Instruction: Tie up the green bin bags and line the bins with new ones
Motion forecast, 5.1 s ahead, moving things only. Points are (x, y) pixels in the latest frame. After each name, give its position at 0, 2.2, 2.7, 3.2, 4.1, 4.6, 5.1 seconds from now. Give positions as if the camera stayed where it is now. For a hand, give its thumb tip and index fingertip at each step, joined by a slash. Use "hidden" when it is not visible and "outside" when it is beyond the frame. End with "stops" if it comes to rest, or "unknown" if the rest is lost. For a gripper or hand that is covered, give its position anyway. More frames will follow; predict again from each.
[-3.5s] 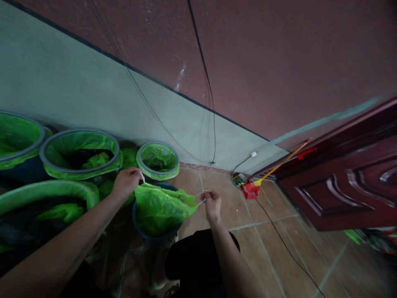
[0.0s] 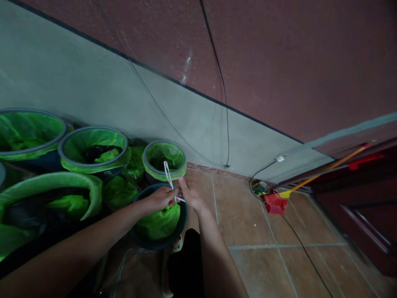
left hand: (183, 189)/(179, 203) (175, 183)/(166, 193) (176, 194)/(176, 192) (178, 194)/(169, 204) (172, 186)/(171, 186) (171, 192)/(173, 193) (173, 188)/(173, 190)
right hand: (179, 176)/(176, 186) (182, 188)/(182, 190) (171, 189)/(172, 191) (184, 174)/(182, 178) (169, 190)/(171, 191) (170, 196)/(170, 196) (168, 190)/(168, 192)

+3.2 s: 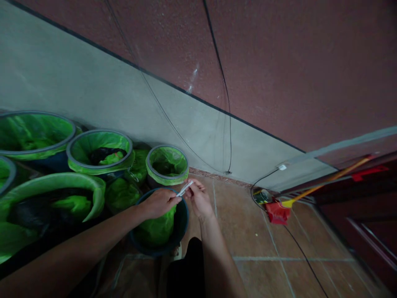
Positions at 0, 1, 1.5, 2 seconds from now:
left hand: (181, 199)/(172, 208) (175, 191)/(174, 190) (174, 197)/(176, 198) (176, 192)/(176, 195)
right hand: (188, 179)/(185, 183) (172, 195)/(174, 196) (173, 200)/(172, 201) (171, 194)/(171, 197)

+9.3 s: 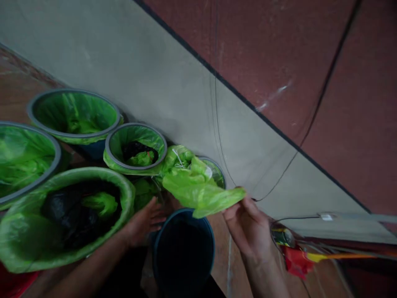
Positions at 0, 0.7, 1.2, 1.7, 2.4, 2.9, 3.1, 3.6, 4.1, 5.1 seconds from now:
empty green bin bag: (198, 192) outside outside outside hidden hidden hidden hidden hidden hidden
right hand: (240, 196)/(237, 195) outside outside outside unknown

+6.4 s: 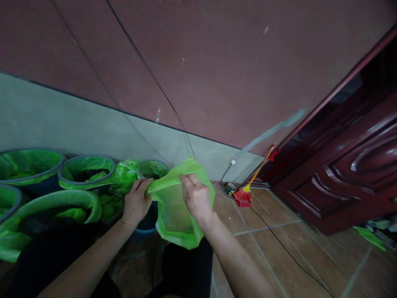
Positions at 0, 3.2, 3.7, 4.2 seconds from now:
empty green bin bag: (180, 205) (144, 213) stops
left hand: (147, 193)/(153, 181) (136, 203)/(135, 207) (135, 200)/(135, 205) (134, 200)/(134, 205)

